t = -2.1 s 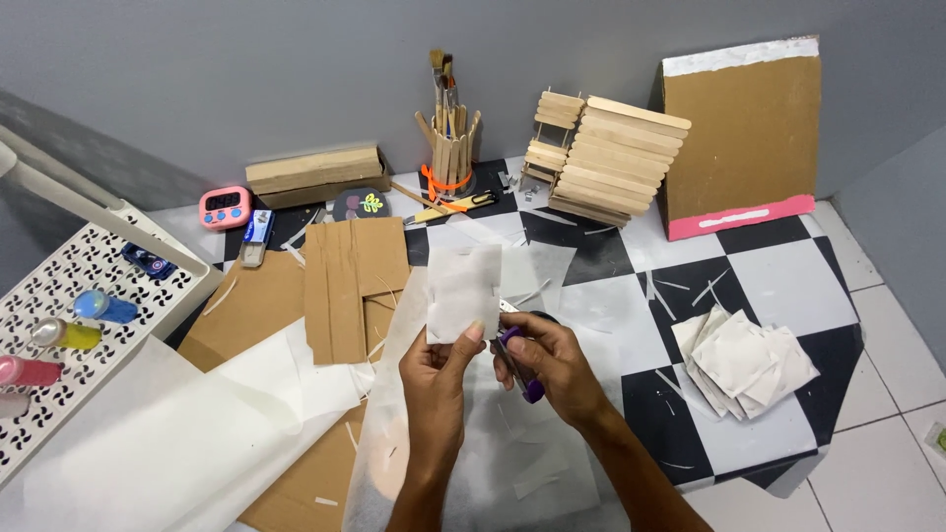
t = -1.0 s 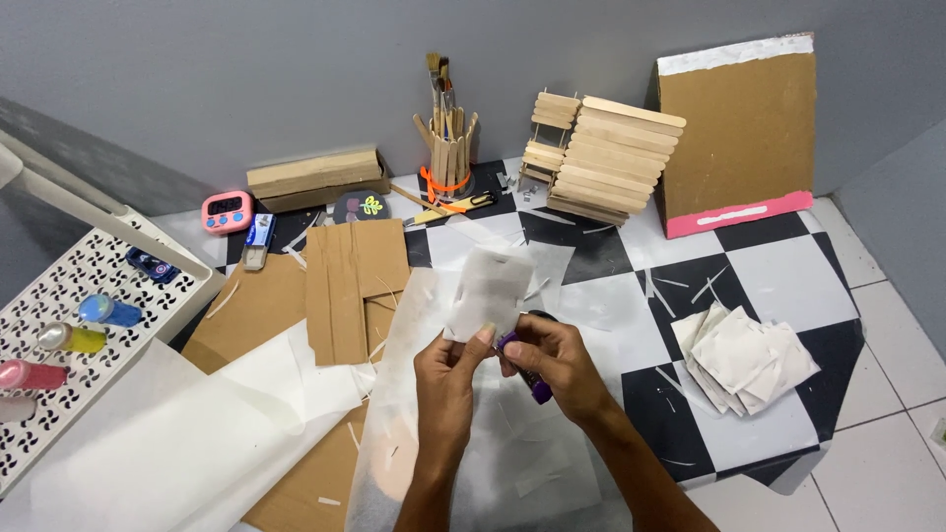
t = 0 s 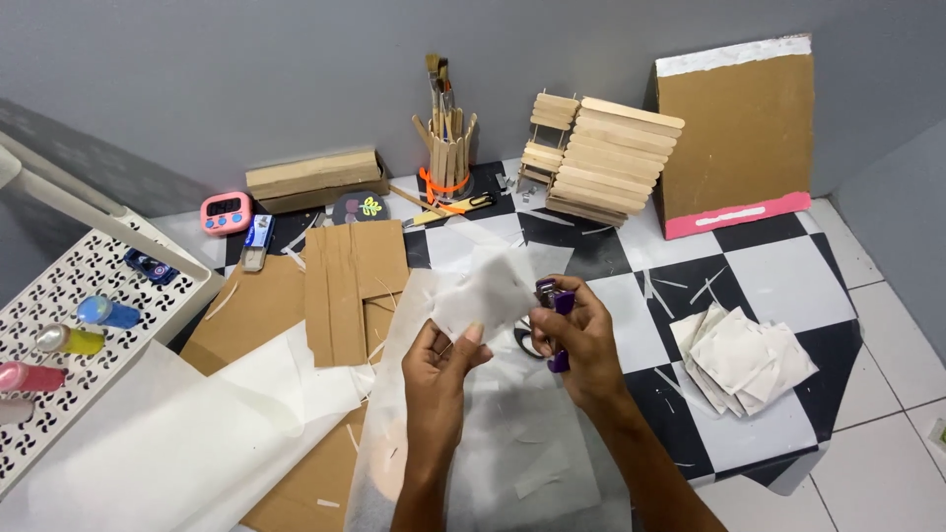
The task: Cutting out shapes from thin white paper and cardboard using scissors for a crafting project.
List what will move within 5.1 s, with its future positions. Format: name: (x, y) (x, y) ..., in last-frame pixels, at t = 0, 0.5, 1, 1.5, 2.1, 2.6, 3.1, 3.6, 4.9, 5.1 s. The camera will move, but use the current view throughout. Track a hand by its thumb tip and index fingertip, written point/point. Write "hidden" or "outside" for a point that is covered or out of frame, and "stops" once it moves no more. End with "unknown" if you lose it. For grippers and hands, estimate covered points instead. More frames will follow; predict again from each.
small white paper pouch: (482, 299) (460, 311) (480, 313) (485, 314) (487, 310) (484, 296) (484, 301) (490, 302) (394, 325) (387, 328)
purple stapler: (553, 322) (535, 342) (541, 368) (543, 372) (542, 374) (541, 339) (532, 371) (538, 375) (610, 324) (610, 324)
left hand: (477, 326)/(478, 314) (485, 326)/(492, 321) (507, 331)/(469, 389) (504, 337)/(452, 386) (512, 333)/(496, 367) (487, 329)/(484, 336) (475, 328)/(459, 292) (481, 332)/(462, 292) (437, 334)/(407, 300) (434, 331)/(419, 308)
right hand: (532, 312)/(543, 287) (517, 331)/(519, 309) (518, 345)/(506, 350) (517, 355)/(505, 354) (509, 343)/(510, 361) (542, 314)/(523, 300) (515, 338)/(493, 335) (513, 343)/(500, 346) (538, 340)/(525, 318) (535, 344)/(535, 329)

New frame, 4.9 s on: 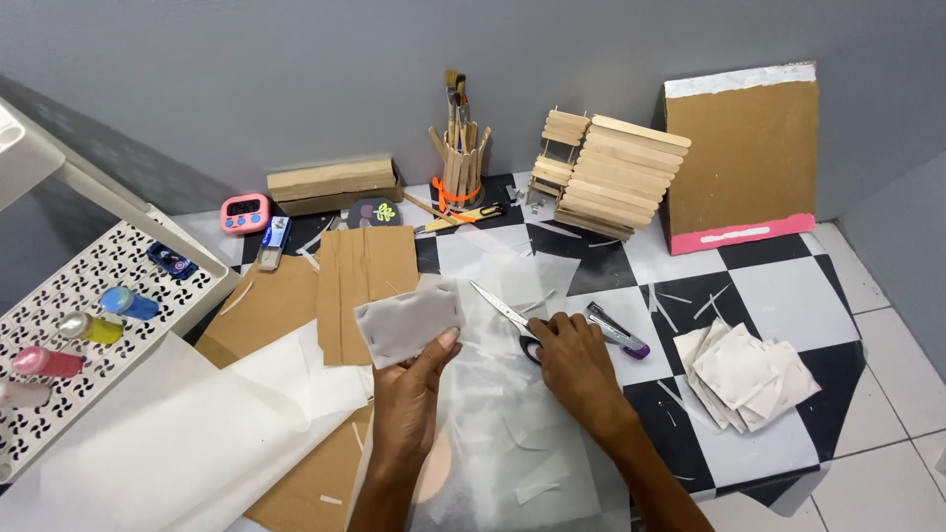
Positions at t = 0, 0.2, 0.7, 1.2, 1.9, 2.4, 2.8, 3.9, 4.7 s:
small white paper pouch: (408, 325) (404, 328) (414, 324) (440, 325) (445, 321) (459, 326) (469, 328) (690, 320) (798, 362)
black-handled scissors: (520, 322) (522, 329) (530, 333) (515, 365) (515, 362) (518, 356) (521, 349) (583, 334) (583, 334)
left hand: (450, 335)/(421, 302) (447, 332)/(432, 310) (442, 328)/(431, 313) (466, 332)/(444, 307) (478, 337)/(457, 314) (491, 342)/(472, 327) (500, 348)/(484, 332) (628, 337)/(619, 309) (724, 368)/(716, 353)
right hand: (545, 349)/(532, 327) (541, 352)/(542, 338) (539, 375)/(524, 331) (502, 413)/(491, 360) (501, 413)/(499, 359) (498, 404)/(500, 368) (503, 397)/(504, 359) (666, 340)/(663, 322) (775, 390)/(781, 381)

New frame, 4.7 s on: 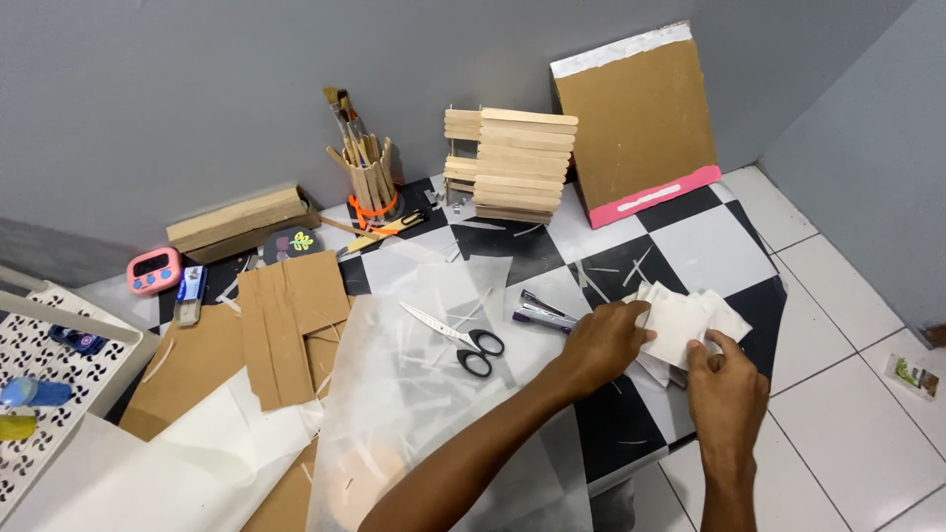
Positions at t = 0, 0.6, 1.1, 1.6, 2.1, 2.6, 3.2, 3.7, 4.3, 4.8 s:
black-handled scissors: (458, 338) (458, 338) (458, 338) (450, 421) (416, 451) outside (338, 470) (353, 397) (291, 365) (323, 370)
large creased cardboard piece: (291, 313) (291, 313) (328, 321) (330, 306) (346, 285) (394, 335) (409, 324) (402, 307) (375, 296) (372, 301)
left hand: (650, 334)/(642, 320) (477, 261)/(476, 255) (329, 340)/(297, 349) (317, 299)/(311, 294) (311, 305)/(292, 269) (353, 327)/(346, 285) (369, 346)/(357, 297) (377, 333)/(360, 301) (360, 307)/(371, 299) (372, 309)/(373, 326)
right hand: (697, 346)/(704, 335) (596, 334)/(596, 316) (540, 364)/(536, 344) (518, 396)/(523, 368) (516, 395)/(498, 355) (480, 433)/(463, 386) (469, 412)/(488, 407) (462, 407)/(448, 372) (453, 397)/(455, 392) (458, 399)/(467, 368)

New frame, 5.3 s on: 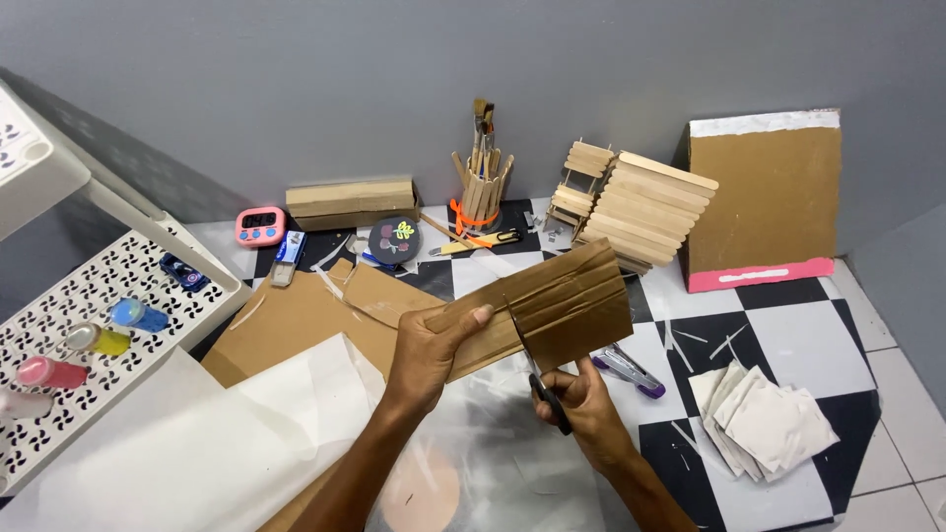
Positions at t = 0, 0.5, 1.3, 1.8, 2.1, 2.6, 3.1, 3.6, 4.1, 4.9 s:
black-handled scissors: (534, 366) (539, 376) (552, 378) (547, 367) (552, 365) (546, 422) (583, 350) (644, 326) (621, 359) (564, 377)
large creased cardboard piece: (544, 307) (555, 318) (566, 323) (581, 335) (591, 331) (543, 349) stops
small cardboard rectangle: hidden hidden hidden hidden (488, 376) (452, 317) (530, 335) (517, 348) (491, 328) (475, 333)
left hand: (490, 310)/(487, 327) (492, 305)/(498, 300) (496, 318)/(509, 326) (511, 328)/(516, 349) (506, 333)/(514, 339) (438, 283)/(440, 292) (518, 319)/(534, 311) (535, 338)/(532, 344) (493, 309)/(488, 299) (496, 324)/(487, 306)
right hand: (534, 406)/(552, 363) (530, 412)/(547, 413) (549, 415)/(539, 376) (557, 397)/(548, 387) (561, 394)/(550, 390) (562, 447)/(481, 445) (511, 356)/(537, 318) (545, 345)/(557, 321) (539, 400)/(541, 379) (507, 416)/(502, 373)

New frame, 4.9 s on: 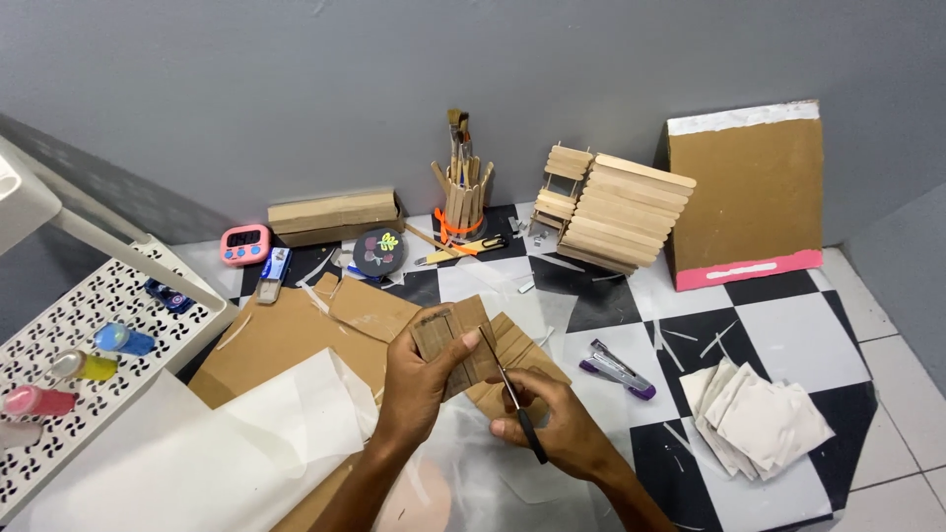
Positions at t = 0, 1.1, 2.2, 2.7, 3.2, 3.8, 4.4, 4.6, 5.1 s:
black-handled scissors: (513, 395) (503, 388) (468, 378) stops
small cardboard rectangle: (454, 344) (458, 345) (365, 308) (422, 319) (457, 352) (335, 314) (450, 306) (484, 302) (456, 340)
translucent white paper sheet: (495, 443) (495, 443) (495, 443) (495, 443) (517, 423) (537, 410) (538, 406) (537, 404) (540, 430)
thin cardboard strip: hidden (487, 321) (487, 269) stops
left hand: (473, 335)/(466, 317) (474, 328)/(479, 329) (368, 290)/(379, 292) (426, 300)/(436, 304) (475, 345)/(470, 365) (344, 292)/(345, 303) (462, 307)/(464, 299) (497, 307)/(503, 298) (469, 341)/(454, 360)
right hand: (490, 427)/(486, 382) (475, 405)/(491, 416) (489, 416)/(478, 374) (552, 320)/(549, 275) (548, 290)/(549, 255) (578, 280)/(576, 271) (574, 268)/(567, 274) (575, 271)/(567, 278) (621, 349)/(606, 326)

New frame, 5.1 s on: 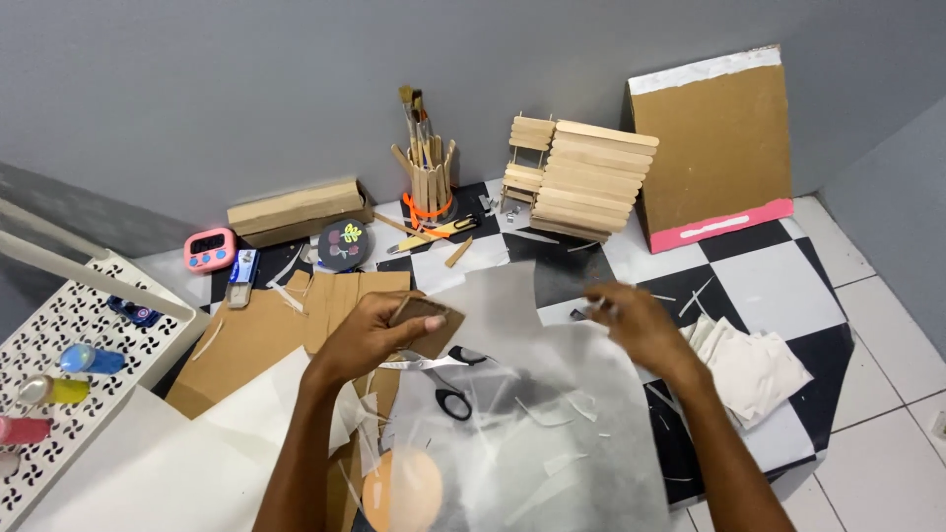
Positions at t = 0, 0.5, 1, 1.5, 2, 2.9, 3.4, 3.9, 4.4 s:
black-handled scissors: (436, 371) (436, 371) (444, 371) (487, 433) (634, 294) (613, 298) (614, 303) (610, 300) (620, 294)
small cardboard rectangle: (427, 325) (439, 288) (463, 291) (451, 289) (467, 300) (477, 309) stops
translucent white paper sheet: (520, 406) (499, 389) (513, 393) (517, 389) (532, 402) (535, 406) (541, 406) stops
left hand: (440, 325)/(427, 346) (448, 280)/(452, 288) (477, 289)/(458, 304) (463, 285)/(466, 285) (480, 304)/(484, 304) (481, 309)/(497, 305) (487, 314)/(496, 309) (486, 314)/(498, 314) (483, 316)/(498, 306)
right hand: (598, 318)/(582, 297) (558, 401)/(553, 369) (463, 398)/(462, 372) (535, 462)/(504, 417) (680, 340)/(654, 294) (661, 339)/(630, 304) (665, 340)/(630, 301) (651, 336)/(621, 303) (660, 322)/(625, 295)

